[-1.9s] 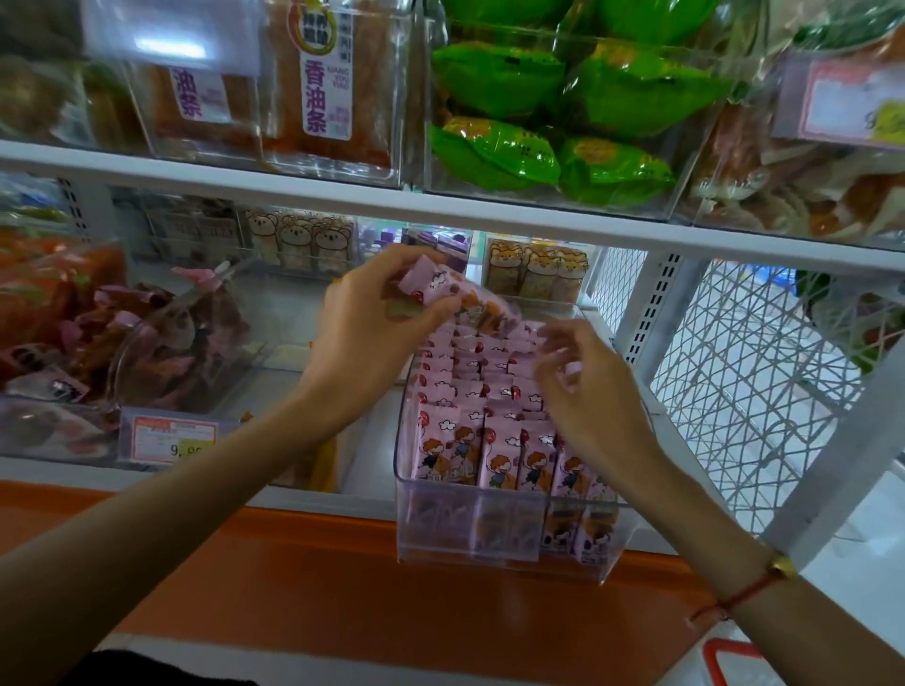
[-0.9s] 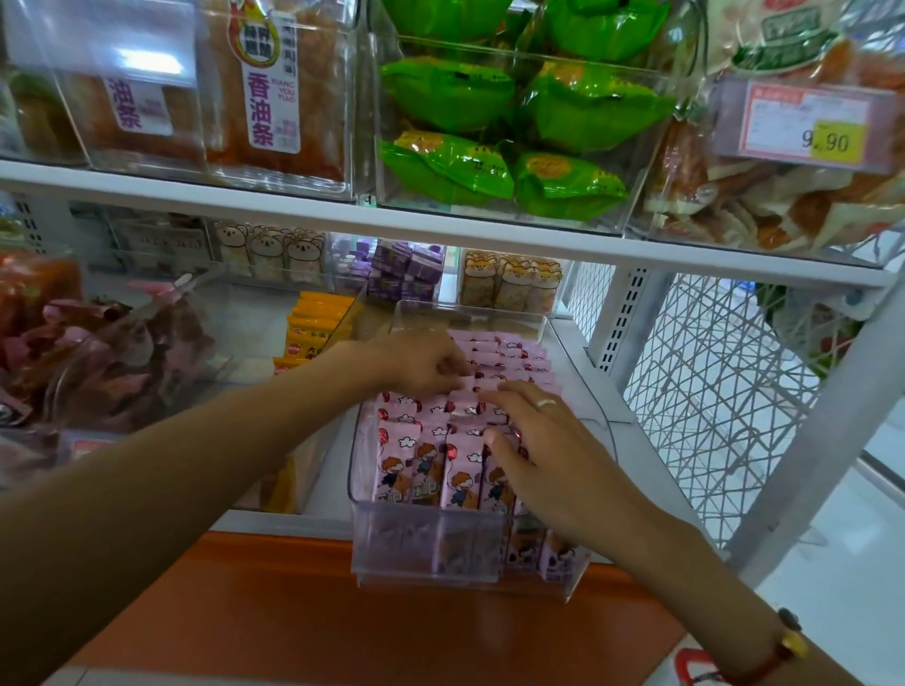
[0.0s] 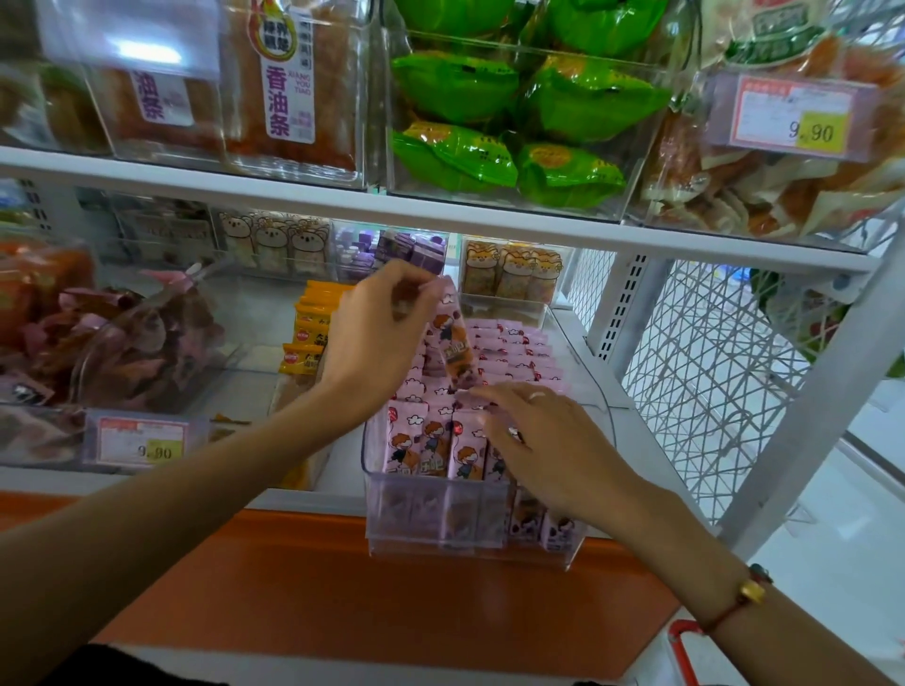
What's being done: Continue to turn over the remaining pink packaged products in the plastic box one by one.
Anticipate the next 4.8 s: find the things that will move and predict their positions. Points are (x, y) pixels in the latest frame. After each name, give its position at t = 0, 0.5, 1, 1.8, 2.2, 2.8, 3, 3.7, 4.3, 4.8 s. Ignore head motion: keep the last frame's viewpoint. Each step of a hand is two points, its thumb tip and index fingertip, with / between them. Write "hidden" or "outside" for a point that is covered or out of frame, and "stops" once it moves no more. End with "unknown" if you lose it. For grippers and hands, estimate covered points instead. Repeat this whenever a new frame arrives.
pink cartoon snack packet: (451, 334) (474, 347) (483, 342) (485, 376) (462, 345) (448, 337) (454, 345) (427, 313) (469, 377) hidden
left hand: (442, 279)/(439, 280) (417, 303)/(424, 281) (478, 377)/(467, 323) (485, 373)/(495, 378) (473, 371)/(467, 327) (453, 332)/(426, 296) (439, 326)/(427, 295) (415, 310)/(395, 271) (488, 371)/(485, 340) (488, 383)/(489, 372)
right hand: (478, 411)/(460, 383) (467, 356)/(464, 335) (502, 343)/(481, 350) (490, 342)/(494, 328) (471, 374)/(479, 325) (468, 359)/(469, 328) (485, 361)/(465, 342) (478, 401)/(488, 356) (478, 434)/(460, 392) (475, 430)/(456, 401)

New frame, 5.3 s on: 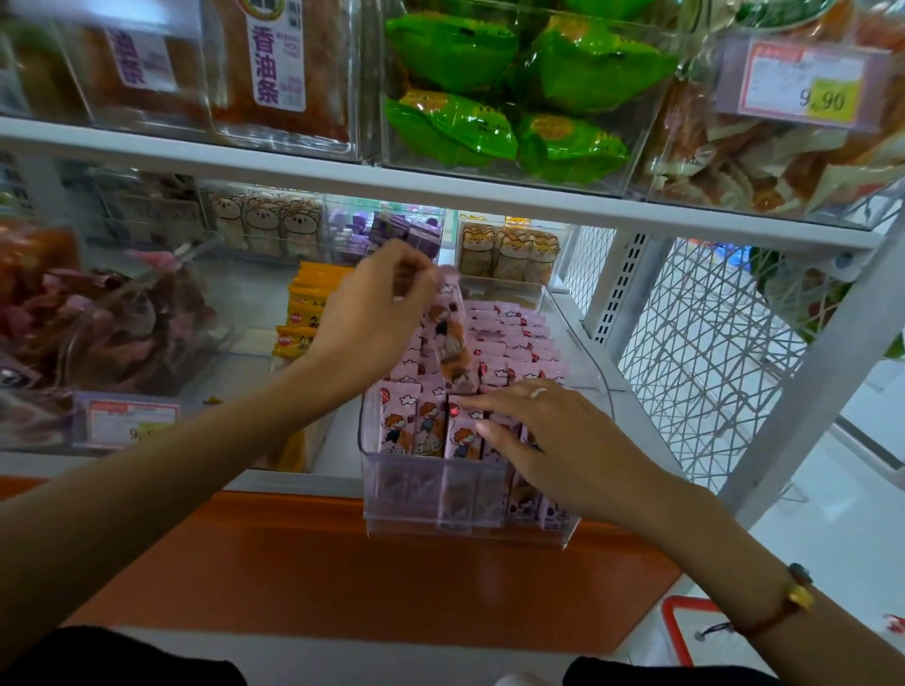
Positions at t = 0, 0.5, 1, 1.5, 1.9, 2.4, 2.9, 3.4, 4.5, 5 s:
pink cartoon snack packet: (451, 334) (477, 329) (478, 325) (476, 323) (485, 366) (466, 336) (457, 335) (461, 325) (465, 350) (470, 386)
left hand: (440, 266)/(441, 268) (455, 284)/(465, 262) (486, 363)/(461, 316) (481, 359)/(471, 301) (483, 362)/(502, 351) (467, 365)/(462, 313) (435, 324)/(425, 262) (434, 314)/(445, 313) (474, 326)/(475, 302) (470, 394)/(475, 379)
right hand: (472, 420)/(449, 390) (456, 340)/(460, 311) (487, 326)/(470, 324) (472, 334)/(488, 291) (493, 332)/(487, 302) (458, 374)/(471, 309) (483, 352)/(468, 326) (520, 331)/(499, 327) (467, 425)/(456, 398) (495, 393)/(481, 374)

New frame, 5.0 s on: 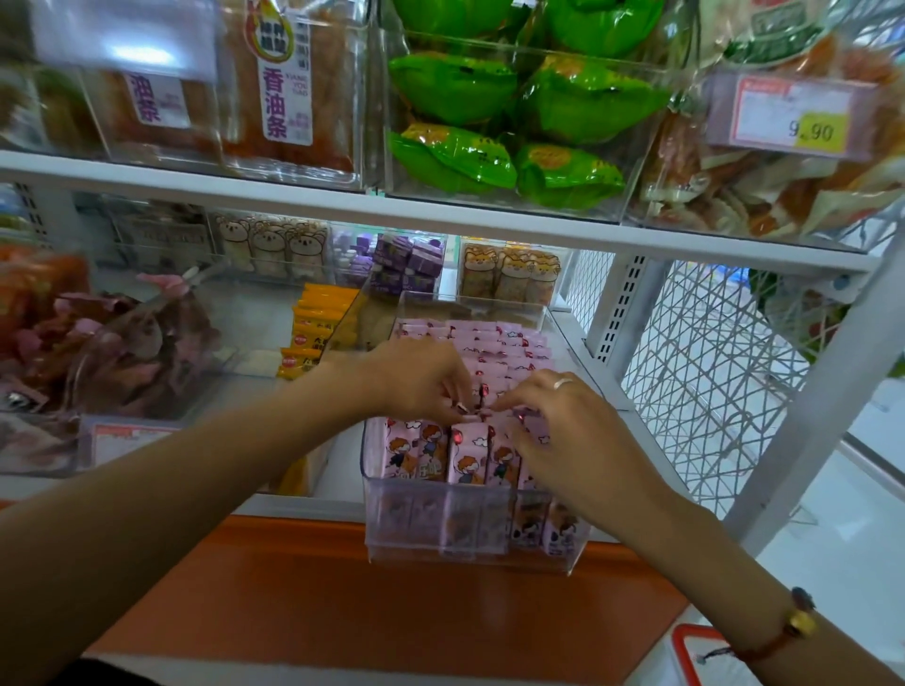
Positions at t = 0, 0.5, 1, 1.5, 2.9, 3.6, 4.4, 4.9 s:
pink cartoon snack packet: (465, 478) (465, 469) (459, 389) (497, 365) (482, 364) (451, 343) (462, 445) (466, 472)
left hand: (472, 415)/(477, 400) (478, 444)/(484, 404) (463, 346)/(469, 317) (512, 415)/(489, 345) (475, 381)/(477, 331) (457, 331)/(434, 298) (463, 416)/(482, 374) (480, 461)/(496, 402)
right hand: (497, 416)/(483, 396) (493, 429)/(477, 401) (479, 376)/(475, 333) (480, 371)/(488, 361) (480, 394)/(489, 338) (478, 388)/(478, 347) (491, 443)/(480, 398) (491, 443)/(487, 400)

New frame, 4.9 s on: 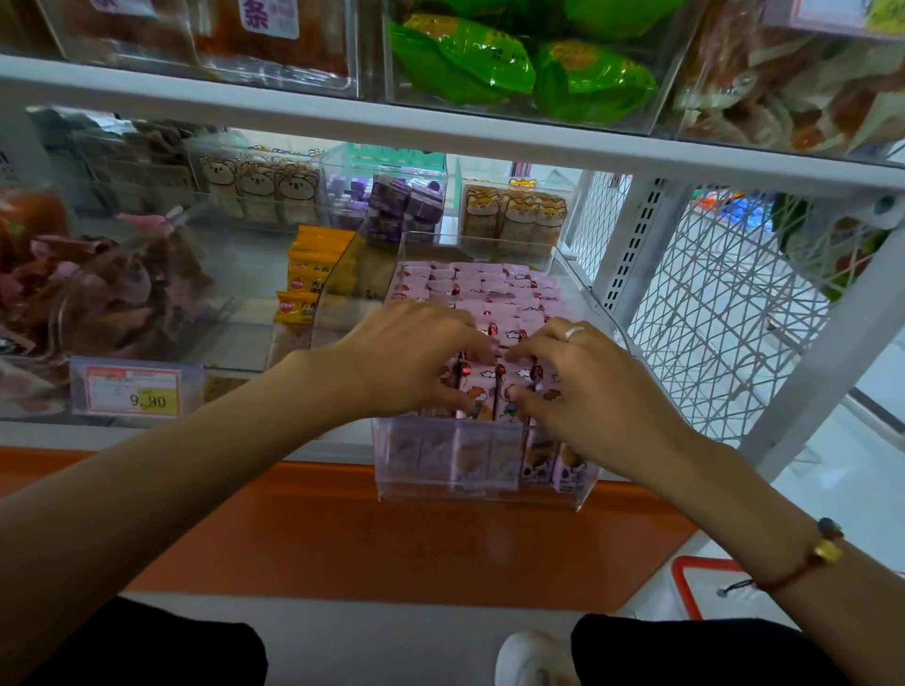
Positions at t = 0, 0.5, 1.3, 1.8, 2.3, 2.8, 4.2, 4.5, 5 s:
pink cartoon snack packet: hidden hidden (492, 233) (470, 272) (496, 273) (499, 268) (479, 278) (470, 296) (480, 284)
left hand: (491, 400)/(506, 341) (478, 266)/(495, 259) (489, 194)/(484, 202) (457, 215)/(465, 207) (505, 311)/(480, 265) (482, 293)/(492, 251) (469, 244)/(477, 230) (456, 236)/(448, 263) (481, 280)/(486, 231)
right hand: (502, 382)/(498, 339) (509, 395)/(492, 349) (588, 314)/(590, 291) (442, 278)/(450, 233) (501, 271)/(493, 272) (481, 294)/(494, 251) (493, 312)/(463, 299) (500, 305)/(474, 308) (491, 344)/(496, 301)

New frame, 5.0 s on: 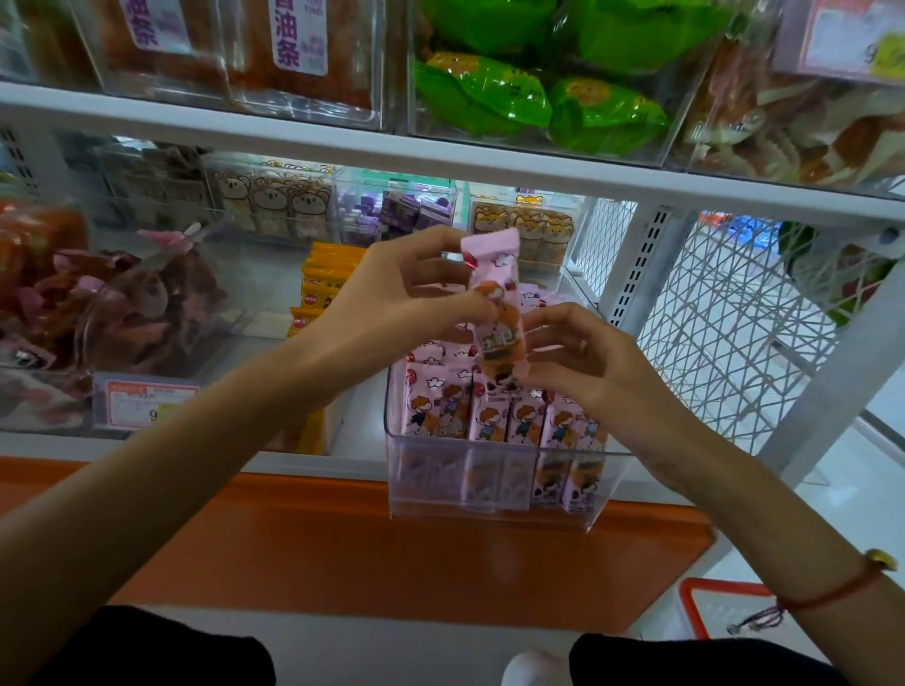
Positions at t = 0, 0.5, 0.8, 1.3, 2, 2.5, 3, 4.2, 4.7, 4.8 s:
pink cartoon snack packet: (496, 310) (615, 286) (589, 259) (511, 264) hidden hidden hidden hidden hidden hidden
pink cartoon snack packet: hidden hidden hidden hidden hidden (501, 261) (494, 307) (512, 323) (494, 290) (483, 273)
left hand: (498, 307)/(504, 260) (490, 283)/(511, 262) (512, 286)/(493, 298) (490, 303)/(500, 290) (500, 291)/(502, 288) (489, 217)/(493, 230) (466, 258)/(475, 251) (527, 315)/(527, 310) (501, 312)/(485, 277) (497, 290)/(474, 273)
right hand: (506, 368)/(511, 325) (602, 291)/(623, 259) (586, 256)/(595, 251) (511, 263)/(516, 244) (543, 394)/(533, 377) (539, 402)/(526, 379) (479, 320)/(480, 283) (524, 299)/(518, 291) (494, 325)/(513, 238) (469, 341)/(502, 252)

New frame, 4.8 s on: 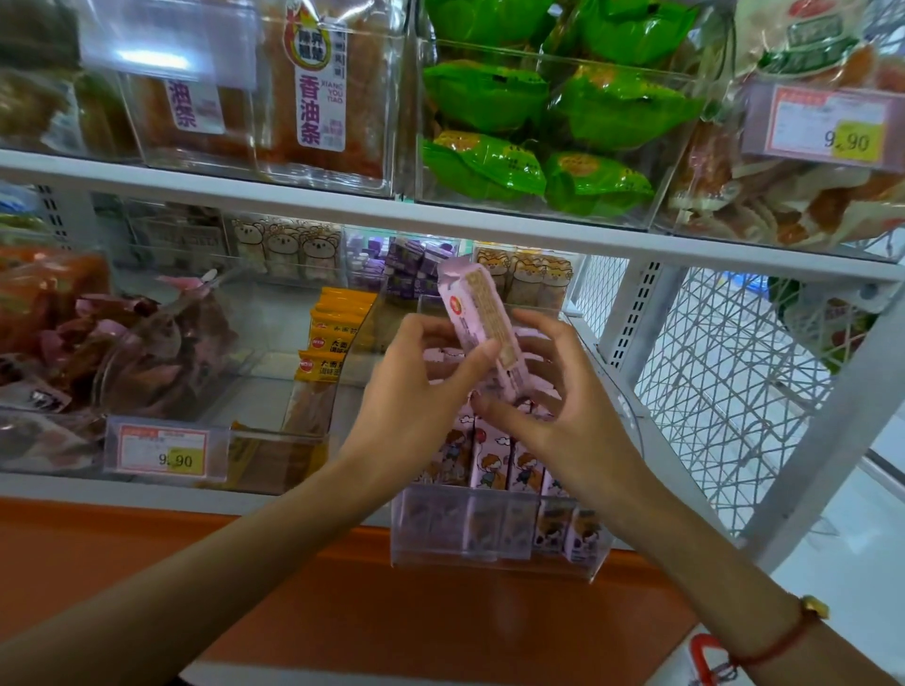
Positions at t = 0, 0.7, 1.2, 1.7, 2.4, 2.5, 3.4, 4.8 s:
pink cartoon snack packet: (484, 328) (478, 362) (481, 341) (483, 298) (506, 323) (504, 336) hidden hidden
pink cartoon snack packet: hidden hidden hidden hidden hidden hidden (511, 321) (514, 352)
left hand: (496, 344)/(475, 326) (474, 317)/(451, 329) (479, 330)/(465, 295) (484, 302)/(458, 300) (518, 333)/(512, 305) (512, 344)/(511, 329) (516, 286)/(504, 291) (522, 383)/(522, 324)
right hand: (471, 393)/(501, 308) (510, 378)/(491, 371) (512, 394)/(507, 348) (511, 356)/(505, 348) (510, 371)/(499, 356) (515, 385)/(501, 356) (515, 422)/(498, 395) (520, 360)/(532, 341)

